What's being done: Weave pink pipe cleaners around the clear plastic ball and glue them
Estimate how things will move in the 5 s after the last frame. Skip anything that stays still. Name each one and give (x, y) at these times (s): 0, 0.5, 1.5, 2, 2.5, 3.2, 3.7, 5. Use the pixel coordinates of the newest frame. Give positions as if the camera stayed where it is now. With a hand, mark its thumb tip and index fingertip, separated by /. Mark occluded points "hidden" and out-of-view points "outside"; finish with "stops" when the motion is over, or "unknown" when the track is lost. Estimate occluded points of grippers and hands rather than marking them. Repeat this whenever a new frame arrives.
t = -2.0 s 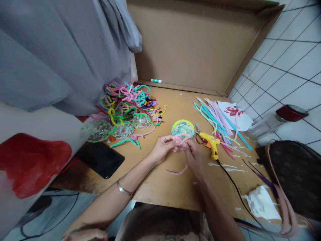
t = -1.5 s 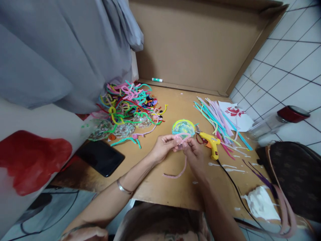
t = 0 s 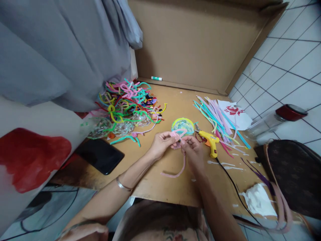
pink pipe cleaner craft piece: (179, 139) (179, 140) (178, 140) (177, 141) (180, 148) (182, 149) stops
left hand: (181, 137)/(178, 140) (183, 141)/(180, 142) (181, 138)/(177, 144) (182, 142)/(177, 147) (182, 152)/(177, 157) (187, 155)/(180, 158) (187, 152)/(179, 157) (184, 148)/(179, 150)

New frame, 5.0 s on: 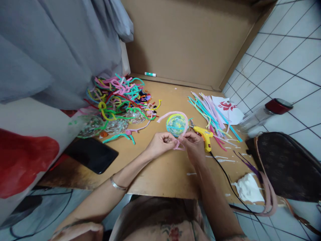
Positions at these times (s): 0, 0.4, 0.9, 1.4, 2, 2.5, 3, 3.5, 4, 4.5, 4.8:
pink pipe cleaner craft piece: (178, 143) (178, 144) (177, 144) (176, 143) (176, 143) (176, 143) (177, 144) (177, 145) (176, 147) (173, 137) (173, 136)
left hand: (179, 143)/(174, 145) (179, 143)/(176, 146) (180, 143)/(178, 146) (180, 142)/(175, 146) (180, 143)/(175, 145) (181, 142)/(175, 145) (181, 143)/(178, 147) (182, 144)/(178, 148) (182, 147)/(177, 151) (174, 133)/(172, 137) (172, 132)/(171, 135)
right hand: (177, 138)/(181, 138) (177, 137)/(181, 138) (177, 137)/(182, 138) (179, 137)/(183, 138) (179, 137)/(181, 139) (179, 138)/(182, 139) (178, 137)/(181, 138) (184, 134)/(188, 127) (181, 139)/(175, 133) (176, 140)/(173, 141) (174, 138)/(173, 139)

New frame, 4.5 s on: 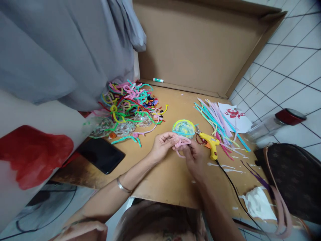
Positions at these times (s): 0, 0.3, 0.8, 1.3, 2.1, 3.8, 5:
pink pipe cleaner craft piece: (180, 142) (180, 142) (179, 141) (178, 145) (179, 141) (181, 149) (183, 146)
left hand: (181, 139)/(178, 143) (179, 137)/(177, 140) (175, 134)/(178, 138) (179, 137)/(177, 146) (182, 138)/(180, 143) (186, 151)/(182, 151) (188, 146)/(184, 148)
right hand: (182, 145)/(179, 146) (180, 143)/(179, 145) (182, 144)/(181, 146) (179, 146)/(180, 149) (182, 143)/(182, 145) (197, 142)/(194, 139) unknown

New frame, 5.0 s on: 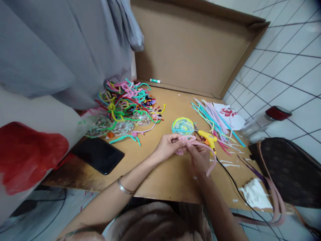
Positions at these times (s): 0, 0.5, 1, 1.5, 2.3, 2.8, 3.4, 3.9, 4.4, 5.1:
left hand: (190, 142)/(186, 144) (191, 149)/(187, 141) (190, 150)/(185, 145) (189, 153)/(185, 146) (190, 153)/(181, 146) (190, 152)/(184, 142) (190, 153)/(184, 146) (192, 148)/(188, 145) (191, 143)/(189, 150) (192, 150)/(192, 145)

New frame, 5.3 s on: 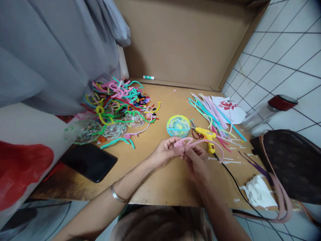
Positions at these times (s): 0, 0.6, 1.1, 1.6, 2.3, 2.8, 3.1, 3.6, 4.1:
pink pipe cleaner craft piece: (180, 147) (185, 142) (182, 144) (175, 140) (185, 149) (188, 153) (188, 153) (183, 145) (185, 148)
left hand: (186, 150)/(185, 145) (183, 142)/(185, 144) (186, 146)/(185, 151) (179, 138)/(178, 146) (186, 150)/(192, 153) (190, 155)/(195, 159) (191, 157)/(190, 161) (187, 148)/(186, 154) (188, 150)/(182, 158)
right hand: (185, 146)/(186, 153) (189, 143)/(191, 151) (185, 145)/(186, 150) (186, 147)/(194, 137) (195, 134)/(193, 140) (193, 133)/(192, 139) (189, 134)/(192, 136) (194, 137)/(199, 133) (192, 139)/(186, 136)

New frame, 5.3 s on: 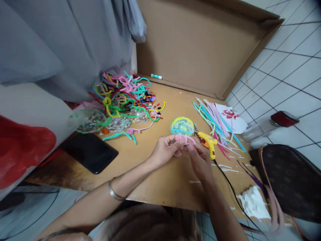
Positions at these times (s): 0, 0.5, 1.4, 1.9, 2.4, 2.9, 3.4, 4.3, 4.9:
pink pipe cleaner craft piece: (183, 140) (186, 142) (186, 141) (184, 144) (184, 146) (183, 146) (180, 146) (182, 146) (182, 144)
left hand: (188, 141)/(186, 148) (186, 142)/(186, 151) (186, 142)/(186, 144) (185, 141)/(187, 142) (187, 143)/(186, 144) (186, 142)/(185, 145) (183, 138)/(182, 140) (185, 139)/(181, 145) (188, 143)/(185, 144)
right hand: (188, 145)/(180, 147) (186, 144)/(183, 144) (187, 144)/(186, 143) (185, 145)/(184, 144) (184, 146)/(182, 146) (183, 145)/(181, 147) (181, 146)/(181, 145) (182, 145)/(181, 148) (182, 146)/(183, 148)

